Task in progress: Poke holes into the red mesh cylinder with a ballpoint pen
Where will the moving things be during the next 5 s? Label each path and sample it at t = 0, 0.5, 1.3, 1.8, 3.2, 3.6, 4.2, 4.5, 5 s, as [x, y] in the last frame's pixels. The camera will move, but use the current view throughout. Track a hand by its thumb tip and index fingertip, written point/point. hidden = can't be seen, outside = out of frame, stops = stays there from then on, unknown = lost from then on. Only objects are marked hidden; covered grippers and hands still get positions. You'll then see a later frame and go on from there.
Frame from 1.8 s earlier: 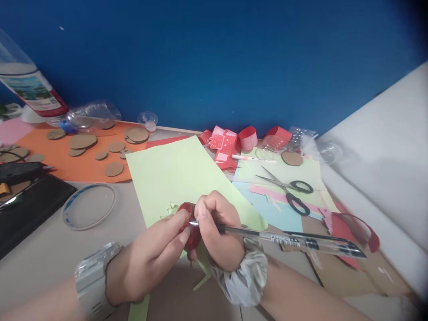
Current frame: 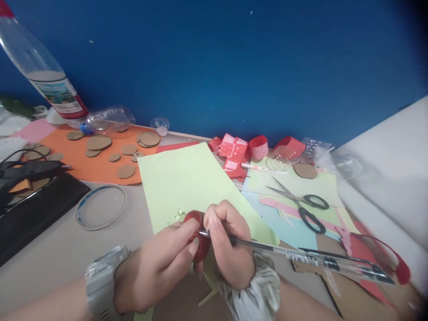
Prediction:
clear and black ballpoint pen: [292, 255] [293, 256] [296, 262] [297, 260] [296, 258] [300, 259] [296, 256] stops
left hand: [198, 238]/[193, 261] [200, 240]/[194, 261] [199, 239]/[193, 259] [200, 237]/[194, 258] [201, 232]/[200, 251] [198, 237]/[202, 254] stops

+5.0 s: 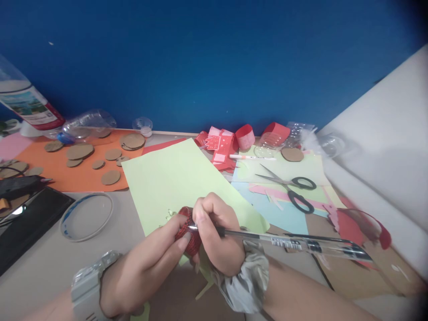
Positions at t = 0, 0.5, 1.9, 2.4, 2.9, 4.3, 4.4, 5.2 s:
clear and black ballpoint pen: [277, 242] [274, 238] [277, 232] [276, 231] [274, 229] [283, 240] [282, 239] [273, 229]

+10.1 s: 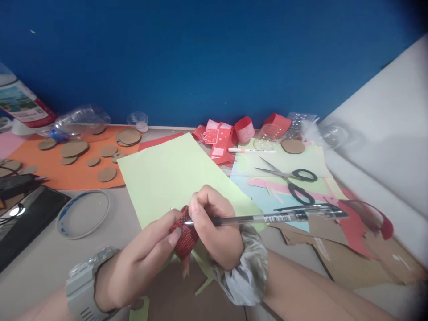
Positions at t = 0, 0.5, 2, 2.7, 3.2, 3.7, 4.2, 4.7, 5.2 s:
left hand: [181, 225]/[184, 248] [182, 225]/[183, 248] [188, 229]/[185, 248] [187, 229]/[186, 249] [184, 228]/[185, 252] stops

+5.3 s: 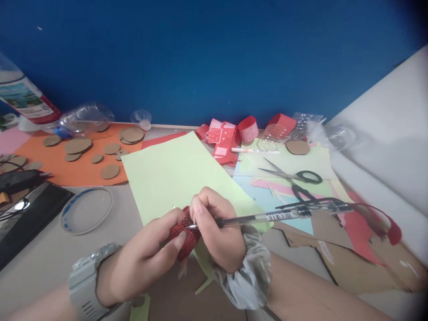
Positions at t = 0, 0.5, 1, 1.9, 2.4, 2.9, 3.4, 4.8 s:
clear and black ballpoint pen: [270, 216] [272, 215] [268, 212] [262, 205] [261, 204] [260, 203] [260, 202] [259, 206]
right hand: [192, 201]/[204, 222] [192, 201]/[204, 222] [191, 202]/[205, 222] [190, 202]/[203, 220] [190, 201]/[204, 221] [191, 200]/[203, 219] [190, 200]/[203, 220] [183, 204]/[203, 219]

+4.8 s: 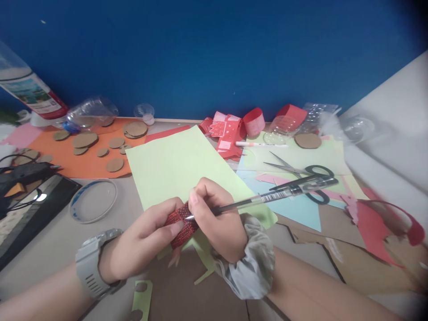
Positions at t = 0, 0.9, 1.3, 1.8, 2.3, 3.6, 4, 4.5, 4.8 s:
clear and black ballpoint pen: [262, 199] [264, 197] [263, 197] [261, 196] [260, 196] [255, 191] stops

